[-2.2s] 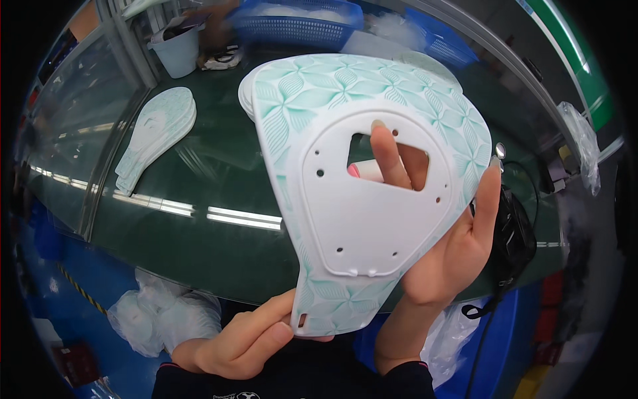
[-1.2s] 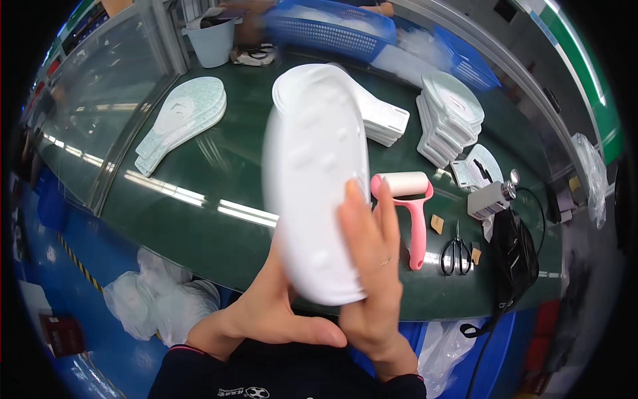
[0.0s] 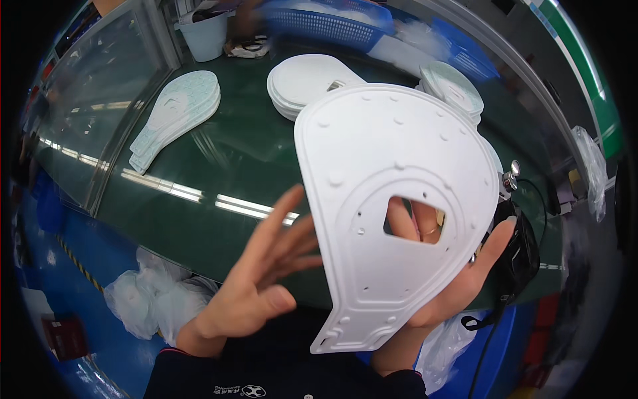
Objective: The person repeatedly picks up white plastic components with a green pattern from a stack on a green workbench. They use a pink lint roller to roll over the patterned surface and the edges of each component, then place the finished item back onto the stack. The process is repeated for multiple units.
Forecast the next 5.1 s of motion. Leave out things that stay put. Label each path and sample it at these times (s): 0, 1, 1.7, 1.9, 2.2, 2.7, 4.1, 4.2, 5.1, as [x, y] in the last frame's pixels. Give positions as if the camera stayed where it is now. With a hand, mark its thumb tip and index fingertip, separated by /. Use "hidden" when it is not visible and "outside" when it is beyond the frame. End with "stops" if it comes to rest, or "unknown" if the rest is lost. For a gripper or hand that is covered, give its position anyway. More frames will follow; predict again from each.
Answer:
white paddle-shaped pad with green pattern: [391, 204] [409, 198] [299, 247] [308, 251] [296, 244] [290, 216] [322, 249] [321, 250] [302, 238]
pink lint roller: [400, 187] [400, 187] [400, 187] [401, 186] [443, 173] [411, 242] [447, 150] [437, 152] [389, 173]
left hand: [296, 297]/[288, 192] [340, 347]/[300, 243] [304, 306]/[294, 271] [311, 316]/[301, 280] [304, 303]/[288, 267] [300, 265]/[282, 246] [306, 315]/[299, 286] [305, 317]/[298, 287] [279, 301]/[269, 265]
right hand: [508, 228]/[446, 161] [529, 168]/[432, 115] [417, 195]/[412, 179] [406, 205]/[427, 184] [454, 206]/[453, 202] [433, 294]/[463, 243] [486, 182]/[465, 175] [468, 182]/[451, 177] [446, 209]/[456, 203]

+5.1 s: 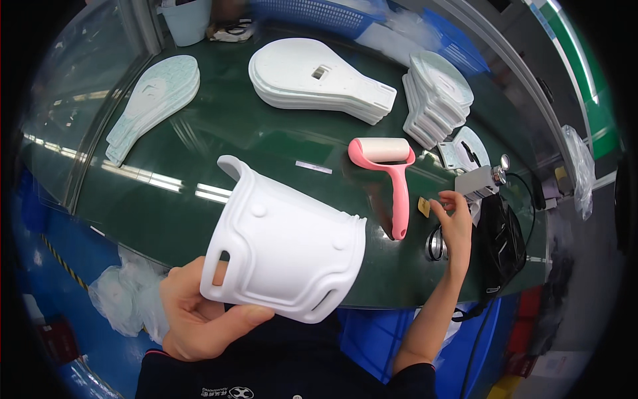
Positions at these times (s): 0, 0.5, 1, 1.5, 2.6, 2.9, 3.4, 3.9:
white paddle-shaped pad with green pattern: [289, 239] [305, 241] [327, 245] [334, 247] [351, 249] [339, 248] [327, 252] [321, 221]
pink lint roller: [389, 166] [389, 166] [389, 166] [389, 166] [389, 166] [389, 166] [388, 164] [434, 254]
small tan rubber eraser piece: [424, 206] [441, 191] [378, 337] [375, 343] [393, 331] [464, 238] [433, 220] [404, 204]
left hand: [266, 311]/[252, 271] [286, 314]/[278, 278] [305, 324]/[310, 296] [302, 325]/[314, 299] [310, 323]/[316, 292] [306, 326]/[307, 294] [299, 325]/[298, 286] [297, 302]/[296, 264]
right hand: [436, 202]/[446, 196] [448, 200]/[451, 195] [354, 334]/[403, 301] [332, 321]/[376, 308] [369, 337]/[407, 303] [476, 224]/[479, 205] [399, 203]/[405, 195] [489, 334]/[494, 288]

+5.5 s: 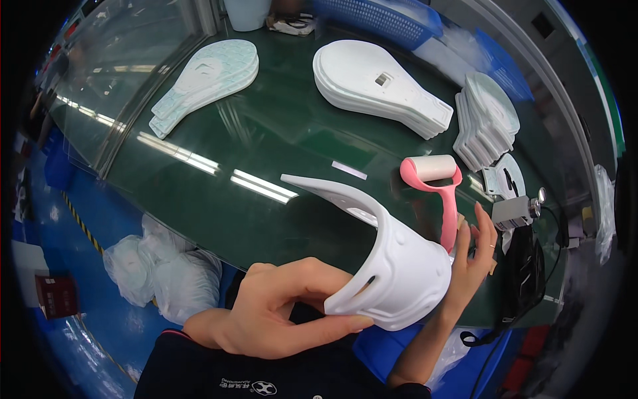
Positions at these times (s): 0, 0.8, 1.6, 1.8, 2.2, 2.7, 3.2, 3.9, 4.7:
white paddle-shaped pad with green pattern: [397, 254] [398, 245] [401, 263] [399, 264] [408, 258] [400, 249] [423, 263] stops
small tan rubber eraser piece: [458, 222] [458, 222] [458, 222] [458, 222] [458, 222] [458, 221] [504, 285] [425, 353] [443, 351]
left hand: [352, 324]/[354, 290] [337, 293]/[372, 249] [351, 309]/[357, 287] [330, 304]/[352, 294] [352, 315]/[360, 275] [339, 289]/[350, 259] [355, 310]/[380, 284] [348, 328]/[376, 297] [367, 312]/[365, 260]
right hand: [469, 223]/[481, 206] [388, 299]/[454, 250] [382, 318]/[466, 278] [383, 317]/[466, 284] [395, 307]/[457, 269] [462, 225]/[472, 222] [515, 289]/[522, 276] [395, 329]/[428, 321] [421, 341]/[448, 327]

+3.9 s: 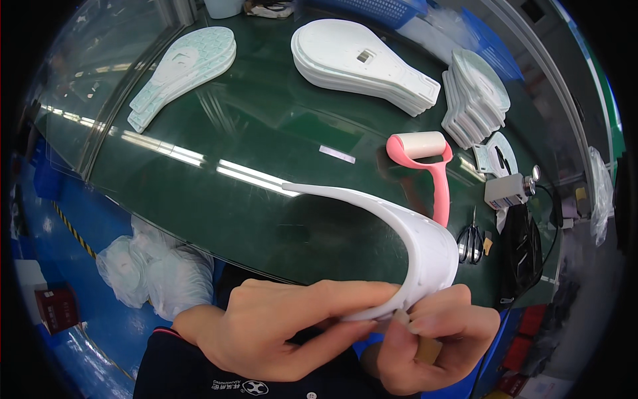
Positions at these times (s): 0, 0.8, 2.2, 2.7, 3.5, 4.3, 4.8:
white paddle-shaped pad with green pattern: [421, 244] [419, 248] [395, 273] [418, 202] [404, 271] [381, 269] [357, 236]
pink lint roller: [426, 162] [426, 162] [426, 162] [426, 162] [426, 162] [426, 162] [493, 252]
small tan rubber eraser piece: [427, 349] [447, 347] [477, 219] [477, 219] [477, 219] hidden hidden
left hand: [339, 321]/[368, 287] [358, 305]/[354, 245] [326, 340]/[354, 272] [331, 356]/[364, 339] [354, 287]/[358, 274] [322, 299]/[354, 292] [324, 275]/[342, 262]
right hand: [391, 322]/[429, 313] [422, 335]/[451, 319] [445, 228]/[382, 214] [484, 214]/[453, 175] [484, 266]/[497, 229] [445, 214]/[471, 194] [532, 278]/[515, 250]

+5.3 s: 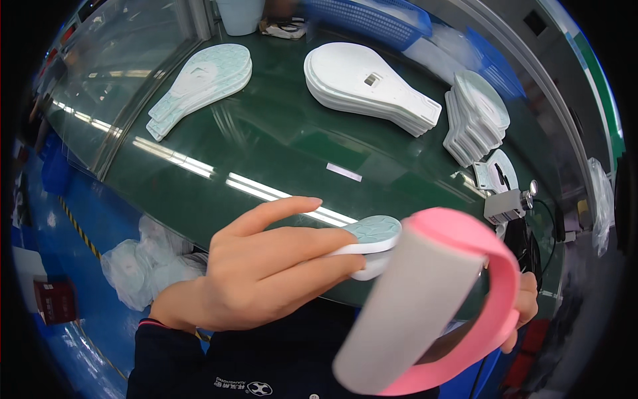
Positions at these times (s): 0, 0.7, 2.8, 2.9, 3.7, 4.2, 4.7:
white paddle-shaped pad with green pattern: [367, 241] [360, 272] [385, 269] [384, 269] [385, 274] [383, 269] [391, 272]
pink lint roller: [439, 304] [435, 195] stops
small tan rubber eraser piece: hidden hidden [459, 340] [453, 344] [427, 341] [451, 324] [428, 347]
left hand: [336, 268]/[348, 255] [305, 294]/[304, 291] [319, 314]/[328, 308] [318, 313]/[326, 306] [322, 319]/[330, 314] [332, 302]/[336, 297] [345, 316]/[373, 299]
right hand: [492, 356]/[490, 298] [470, 232]/[460, 226] [461, 310]/[483, 295] [433, 321]/[469, 302] [396, 323]/[440, 302] [445, 326]/[463, 302] [398, 336]/[438, 329]

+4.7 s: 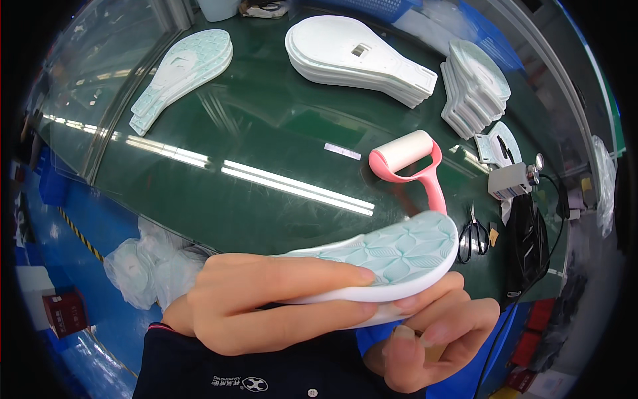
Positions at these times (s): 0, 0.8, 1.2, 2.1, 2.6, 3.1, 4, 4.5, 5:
white paddle-shaped pad with green pattern: [384, 262] [384, 261] [391, 280] [382, 258] [384, 265] [390, 279] [383, 263] [383, 255] [381, 260]
small tan rubber eraser piece: [431, 349] [439, 340] [458, 344] [423, 347] [438, 338] [451, 349] [434, 335] [420, 336] [437, 329]
left hand: [332, 315]/[362, 297] [336, 314]/[365, 296] [331, 336]/[349, 315] [332, 319]/[350, 306] [344, 309]/[363, 303] [330, 347]/[349, 317] [335, 317]/[352, 298] [341, 311]/[353, 300] [339, 312]/[351, 299]
right hand: [395, 339]/[443, 329] [386, 325]/[433, 318] [429, 338]/[471, 320] [380, 326]/[431, 322] [387, 320]/[428, 317] [430, 344]/[464, 328] [384, 321]/[430, 320] [379, 310]/[422, 312] [380, 309]/[424, 303]

